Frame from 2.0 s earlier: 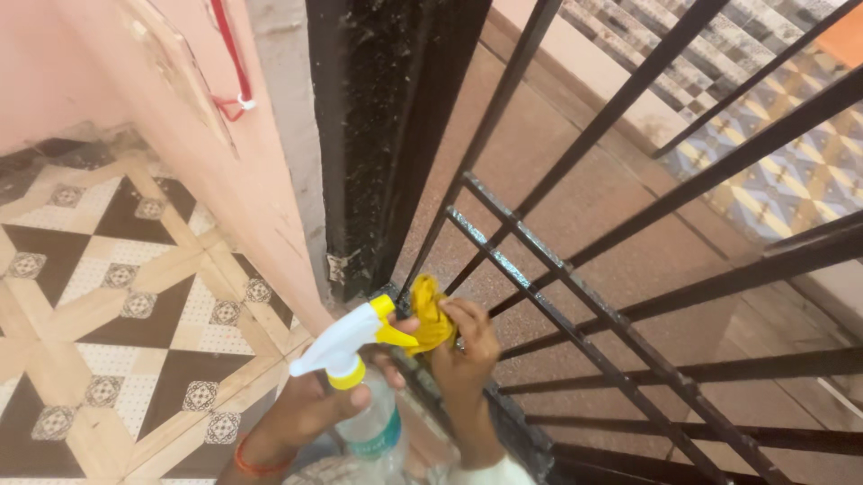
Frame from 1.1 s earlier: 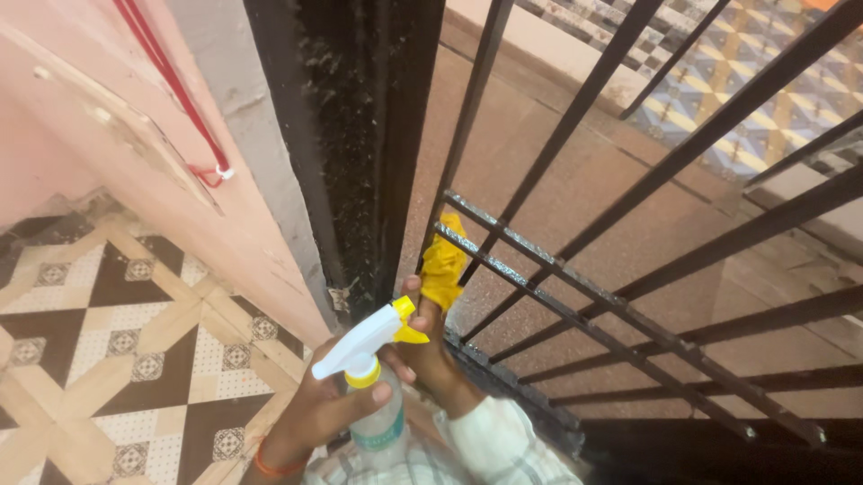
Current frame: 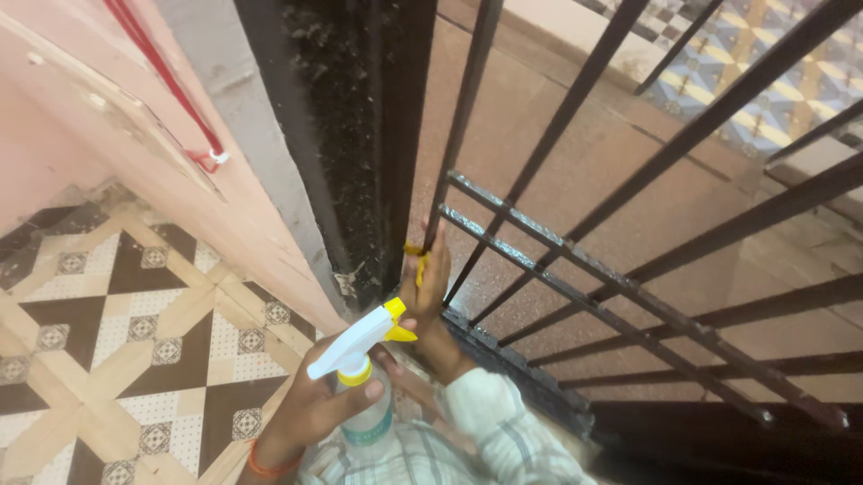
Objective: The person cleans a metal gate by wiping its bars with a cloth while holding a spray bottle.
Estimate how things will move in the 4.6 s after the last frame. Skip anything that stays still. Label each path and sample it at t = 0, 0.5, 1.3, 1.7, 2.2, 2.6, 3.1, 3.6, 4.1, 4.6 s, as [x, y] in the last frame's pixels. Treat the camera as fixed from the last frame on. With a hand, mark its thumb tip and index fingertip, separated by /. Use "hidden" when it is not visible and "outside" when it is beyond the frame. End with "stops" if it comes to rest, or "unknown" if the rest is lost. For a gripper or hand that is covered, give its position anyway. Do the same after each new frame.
spray bottle with white and yellow trigger: [360, 385] [352, 388] [348, 399] [348, 407] [340, 406] [341, 406] [341, 397] [325, 397] [360, 372] [419, 365]
yellow cloth: [418, 261] [426, 286] [413, 349] [422, 345] [429, 302] [427, 250] [426, 279] [417, 297] [425, 284] [482, 293]
left hand: [377, 391]/[395, 330] [371, 397]/[388, 334] [364, 403]/[382, 346] [366, 411]/[382, 359] [356, 408]/[375, 349] [356, 408]/[372, 338] [358, 392]/[370, 332] [342, 392]/[348, 332] [374, 372]/[381, 323] [436, 361]/[437, 305]
right hand: [413, 259]/[439, 225] [407, 277]/[437, 251] [442, 341]/[421, 334] [422, 339]/[402, 329] [432, 307]/[437, 282] [412, 261]/[433, 242] [423, 290]/[425, 271] [419, 300]/[412, 294] [427, 289]/[418, 287] [481, 305]/[489, 278]

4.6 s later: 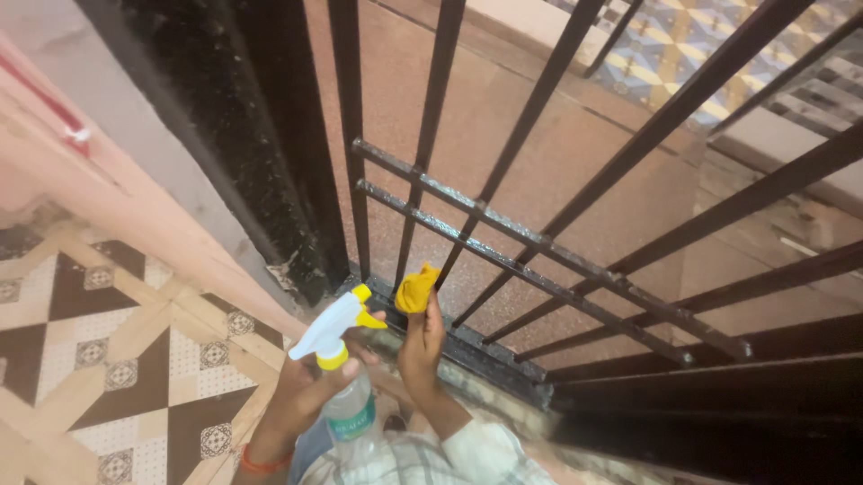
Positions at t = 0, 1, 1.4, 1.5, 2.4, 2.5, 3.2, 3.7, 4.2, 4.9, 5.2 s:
spray bottle with white and yellow trigger: [340, 372] [325, 376] [330, 321] [327, 310] [353, 313] [350, 314] [333, 317] [325, 317] [329, 313] [341, 316] [355, 327]
yellow cloth: [415, 288] [409, 241] [398, 271] [400, 270] [402, 273] [414, 265] [387, 270] [385, 248] [385, 255] [410, 316] [465, 293]
left hand: [356, 365]/[358, 308] [345, 366]/[340, 328] [351, 316]/[356, 290] [346, 306]/[354, 278] [372, 310]/[378, 300] [366, 309]/[374, 286] [354, 308]/[356, 283] [347, 308]/[346, 273] [350, 306]/[348, 273] [361, 312]/[363, 294] [376, 324]/[378, 293]
right hand: [415, 301]/[422, 273] [411, 251]/[406, 232] [401, 275]/[399, 261] [401, 276]/[403, 259] [411, 283]/[412, 262] [417, 276]/[416, 251] [383, 273]/[382, 257] [380, 254]/[382, 240] [379, 257]/[380, 245] [419, 325]/[417, 294] [463, 300]/[490, 273]

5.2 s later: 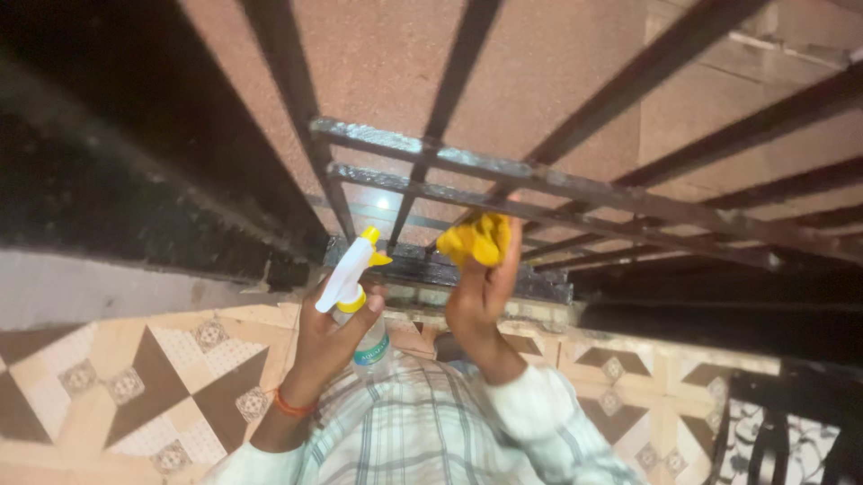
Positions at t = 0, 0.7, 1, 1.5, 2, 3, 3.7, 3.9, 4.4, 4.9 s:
spray bottle with white and yellow trigger: [357, 310] [403, 299] [398, 300] [412, 291] [424, 282] [436, 254] [430, 261] [431, 293] [456, 302] [485, 266]
yellow cloth: [476, 240] [478, 214] [456, 219] [468, 217] [461, 248] hidden [564, 277] [547, 235] [515, 256] [482, 261]
left hand: [381, 300]/[373, 262] [428, 305]/[425, 261] [422, 302]/[421, 260] [438, 305]/[439, 254] [446, 300]/[460, 248] [445, 261]/[474, 230] [435, 268]/[463, 236] [434, 308]/[453, 287] [462, 310]/[496, 274] [502, 270]/[519, 256]
right hand: [475, 249]/[502, 211] [474, 213]/[470, 195] [452, 219]/[456, 210] [465, 228]/[466, 206] [437, 253]/[443, 232] [488, 221]/[484, 200] [556, 281]/[580, 256] [538, 235]/[552, 216] [508, 246]/[509, 230] [471, 257]/[482, 235]

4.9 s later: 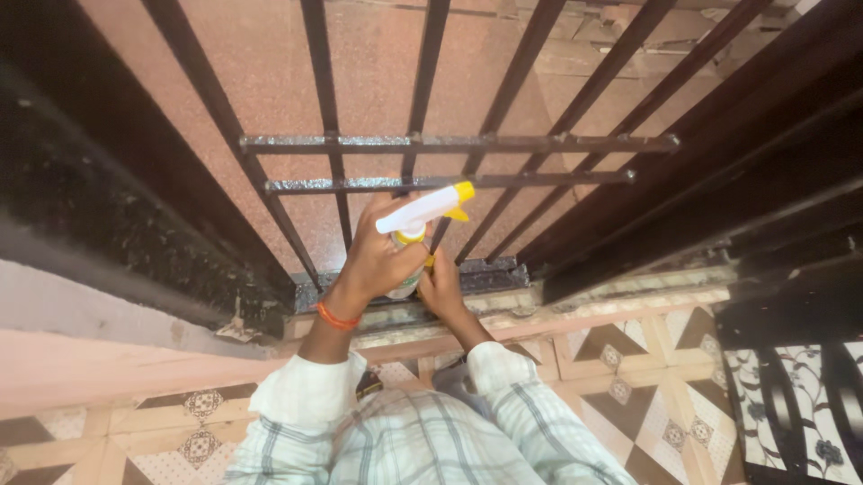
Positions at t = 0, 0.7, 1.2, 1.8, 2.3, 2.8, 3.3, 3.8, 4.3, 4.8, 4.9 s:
yellow cloth: [430, 261] [429, 270] [442, 262] [505, 238] [462, 252] [479, 222] [484, 224] [455, 259] [471, 238] [520, 265] [526, 238]
left hand: [424, 237]/[432, 221] [421, 244]/[430, 225] [426, 245]/[443, 214] [416, 251]/[422, 239] [414, 251]/[420, 235] [414, 254]/[418, 238] [421, 252]/[424, 238] [419, 253]/[423, 241] [418, 253]/[420, 240] [418, 253]/[422, 237] [418, 256]/[421, 245]
right hand: [420, 261]/[422, 240] [426, 261]/[423, 244] [441, 233]/[428, 215] [506, 240]/[528, 212] [458, 244]/[461, 233] [473, 216]/[476, 208] [474, 224]/[485, 205] [453, 253]/[458, 235] [466, 233]/[470, 220] [522, 266]/[537, 239] [525, 230]/[545, 204]

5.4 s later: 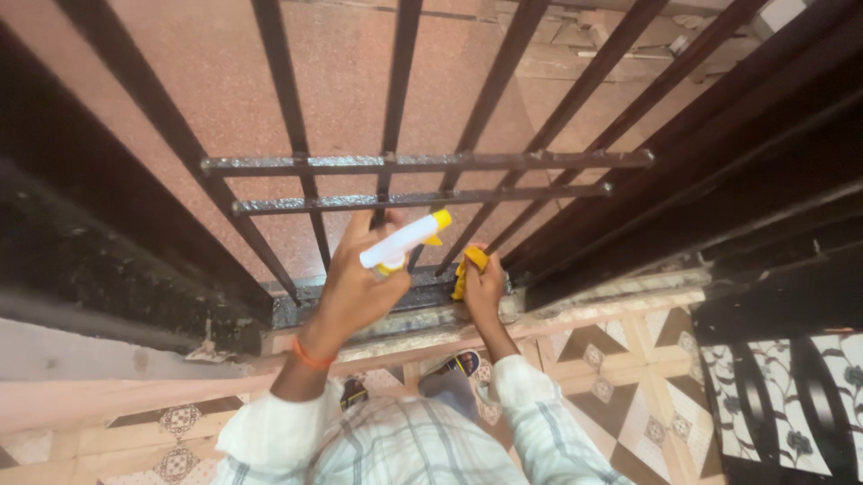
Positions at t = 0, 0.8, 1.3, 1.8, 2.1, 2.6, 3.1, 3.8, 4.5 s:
spray bottle with white and yellow trigger: [392, 263] [430, 317] [429, 314] [448, 320] [488, 307] [487, 309] [481, 362] [546, 315] [340, 357]
yellow cloth: [469, 265] [482, 246] [473, 253] [470, 257] [483, 298] [487, 367] [492, 377] [470, 382] [423, 389]
left hand: [401, 274]/[401, 261] [444, 321]/[440, 247] [456, 315]/[433, 238] [472, 332]/[472, 261] [511, 317]/[508, 279] [511, 303]/[491, 294] [504, 366]/[490, 338] [568, 315]/[558, 276] [363, 332]/[340, 310]
right hand: [472, 259]/[473, 247] [482, 237]/[482, 227] [479, 244]/[479, 236] [468, 256]/[475, 235] [474, 309]/[475, 283] [488, 358]/[478, 342] [495, 365]/[484, 353] [471, 367]/[463, 358] [418, 378]/[406, 370]

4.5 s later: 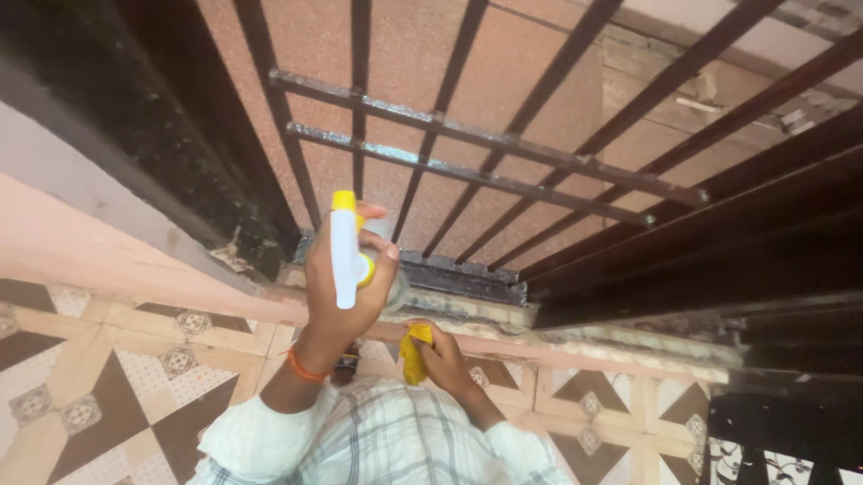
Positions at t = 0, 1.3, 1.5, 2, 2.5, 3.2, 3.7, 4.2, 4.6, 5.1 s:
spray bottle with white and yellow trigger: [360, 265] [405, 276] [357, 272] [355, 283] [384, 280] [438, 276] [406, 276] [403, 277] [392, 282] [401, 286]
yellow cloth: [415, 350] [482, 313] [545, 254] [508, 221] [502, 283] [609, 202] [532, 244] [538, 223] [513, 259] [517, 189]
left hand: [388, 252]/[375, 223] [426, 286]/[427, 260] [383, 269]/[377, 251] [385, 282]/[379, 246] [415, 282]/[416, 243] [464, 286]/[474, 249] [436, 281]/[437, 240] [430, 282]/[434, 243] [419, 287]/[422, 247] [424, 295]/[432, 252]
right hand: [415, 339]/[406, 327] [492, 305]/[493, 289] [555, 249]/[566, 227] [520, 208]/[526, 202] [513, 273]/[513, 261] [588, 212]/[611, 190] [528, 262]/[535, 244] [533, 238]/[541, 217] [511, 279]/[516, 263] [520, 210]/[529, 183]

